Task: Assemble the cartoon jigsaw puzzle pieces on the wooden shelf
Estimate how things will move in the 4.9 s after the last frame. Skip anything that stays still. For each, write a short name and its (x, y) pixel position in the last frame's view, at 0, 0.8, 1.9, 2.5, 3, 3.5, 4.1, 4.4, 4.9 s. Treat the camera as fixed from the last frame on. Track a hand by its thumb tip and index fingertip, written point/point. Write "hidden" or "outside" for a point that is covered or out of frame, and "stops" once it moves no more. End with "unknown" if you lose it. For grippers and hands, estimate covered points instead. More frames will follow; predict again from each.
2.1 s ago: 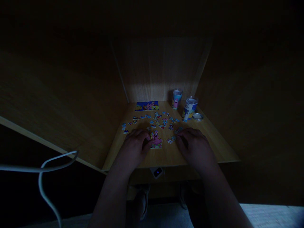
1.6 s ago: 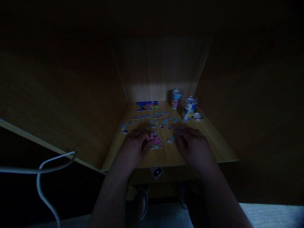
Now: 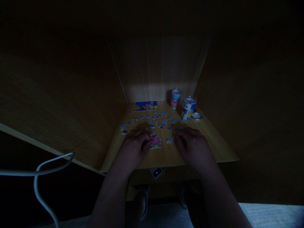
left hand: (149, 142)/(149, 144) (149, 142)/(150, 144) (150, 141)/(149, 144) (144, 137)/(147, 139) (142, 137)/(143, 139) (142, 137)/(144, 138) (143, 135)/(140, 136) stops

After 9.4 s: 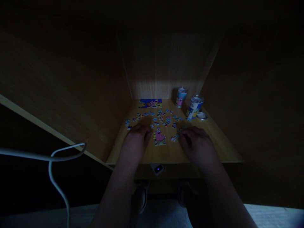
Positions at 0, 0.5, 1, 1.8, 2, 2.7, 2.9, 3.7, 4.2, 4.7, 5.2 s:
left hand: (148, 133)/(149, 135) (147, 132)/(149, 132) (135, 135)/(142, 128) (140, 135)/(144, 137) (137, 134)/(142, 135) (142, 133)/(145, 134) (142, 131)/(146, 129) (139, 133)/(145, 132) (142, 131)/(147, 130) (143, 132)/(148, 130) (141, 133)/(148, 130)

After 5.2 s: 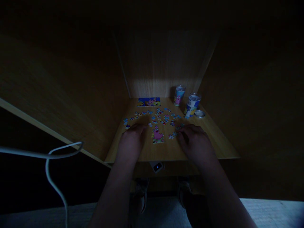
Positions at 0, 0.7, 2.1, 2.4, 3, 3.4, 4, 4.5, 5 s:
left hand: (140, 132)/(146, 129) (139, 132)/(147, 126) (139, 131)/(144, 129) (135, 132)/(142, 127) (132, 133)/(140, 127) (133, 133)/(141, 128) (139, 127)/(143, 125) (143, 127)/(146, 126) (146, 128)/(144, 125)
right hand: (180, 133)/(179, 135) (180, 133)/(179, 134) (180, 134)/(178, 134) (181, 133)/(179, 134) (180, 134)/(179, 134) (180, 134)/(179, 134) (180, 133)/(178, 133) (173, 137)/(171, 138) (172, 137)/(171, 139)

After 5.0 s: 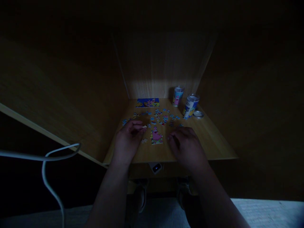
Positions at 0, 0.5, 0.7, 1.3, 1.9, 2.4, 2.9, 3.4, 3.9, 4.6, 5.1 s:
small yellow and blue jigsaw piece: (144, 127) (147, 130) (148, 130) (145, 126) (150, 132) stops
left hand: (145, 129)/(143, 126) (144, 131)/(148, 132) (144, 131)/(148, 132) (144, 129)/(144, 124) (147, 132)/(150, 134) (146, 133)/(149, 133) (147, 134)/(148, 136) (146, 133)/(150, 133) (146, 134)/(150, 137) (145, 133)/(150, 133) (144, 140)/(143, 142)
right hand: (171, 138)/(170, 139) (171, 137)/(170, 139) (171, 137)/(170, 139) (171, 137)/(170, 139) (171, 137)/(170, 139) (171, 137)/(171, 139) (171, 137)/(170, 139) (166, 142)/(161, 139) (164, 147)/(155, 144) (164, 148)/(155, 143) (165, 145)/(156, 141)

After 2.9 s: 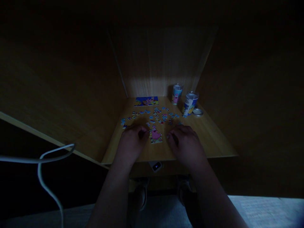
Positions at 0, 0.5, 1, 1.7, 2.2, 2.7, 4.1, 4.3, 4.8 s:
small patterned jigsaw piece: hidden hidden hidden hidden (144, 138) (144, 136) (147, 133) (148, 134) (150, 135)
left hand: (146, 132)/(147, 135) (144, 132)/(149, 132) (144, 133)/(149, 136) (143, 132)/(149, 131) (142, 139)/(142, 140) (143, 138)/(143, 140) (144, 134)/(144, 129) (146, 135)/(147, 130) (147, 137)/(148, 136)
right hand: (170, 135)/(170, 138) (165, 141)/(159, 138) (163, 146)/(154, 143) (163, 146)/(154, 142) (164, 144)/(155, 140) (163, 144)/(157, 140) (163, 144)/(156, 140) (164, 145)/(155, 139) (157, 148)/(152, 145)

